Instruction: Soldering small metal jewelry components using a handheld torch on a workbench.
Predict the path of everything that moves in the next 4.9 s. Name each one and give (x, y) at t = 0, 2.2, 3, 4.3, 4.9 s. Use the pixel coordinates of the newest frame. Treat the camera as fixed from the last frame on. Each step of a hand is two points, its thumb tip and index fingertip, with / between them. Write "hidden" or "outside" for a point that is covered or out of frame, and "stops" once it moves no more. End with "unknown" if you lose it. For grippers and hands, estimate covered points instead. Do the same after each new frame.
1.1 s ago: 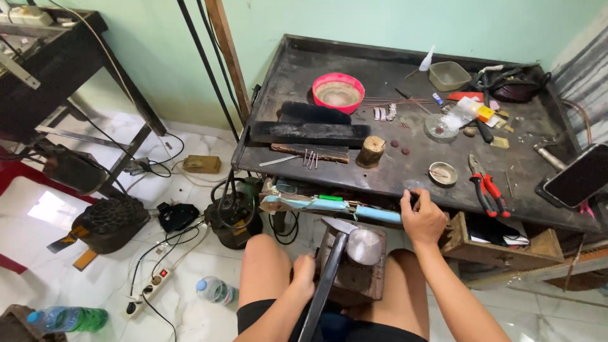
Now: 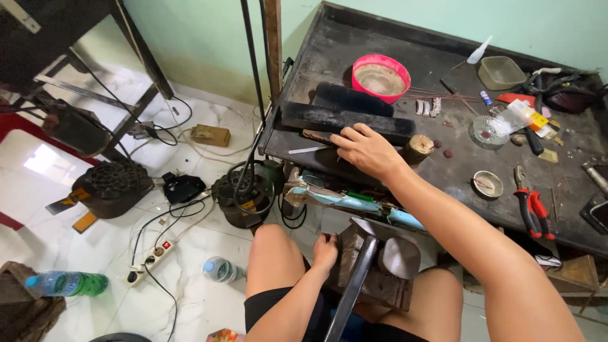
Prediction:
left hand: (336, 232)/(329, 234) (387, 282)/(375, 231) (371, 292)/(372, 266) (312, 277)/(326, 259) (367, 299)/(399, 270)
right hand: (342, 148)/(348, 153) (385, 329)/(364, 294) (373, 334)/(369, 326) (421, 292)/(414, 283) (402, 338)/(388, 333)

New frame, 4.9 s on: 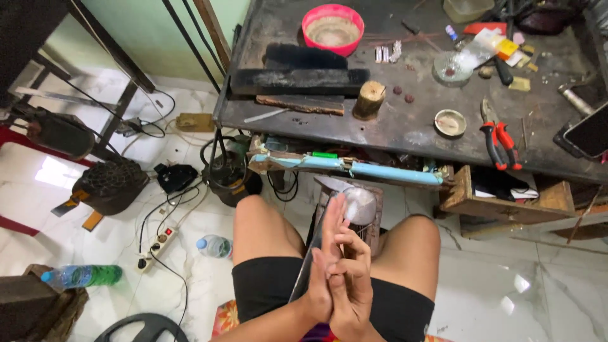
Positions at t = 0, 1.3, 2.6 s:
black-handled steel hammer: (313, 249) (322, 229) (308, 251)
single short silver rod: hidden (403, 247) (350, 220)
left hand: (305, 240)/(342, 212) (310, 255)/(318, 257) (300, 283)/(296, 250)
right hand: (340, 271)/(330, 269) (408, 241)/(409, 237) (344, 233)/(345, 223)

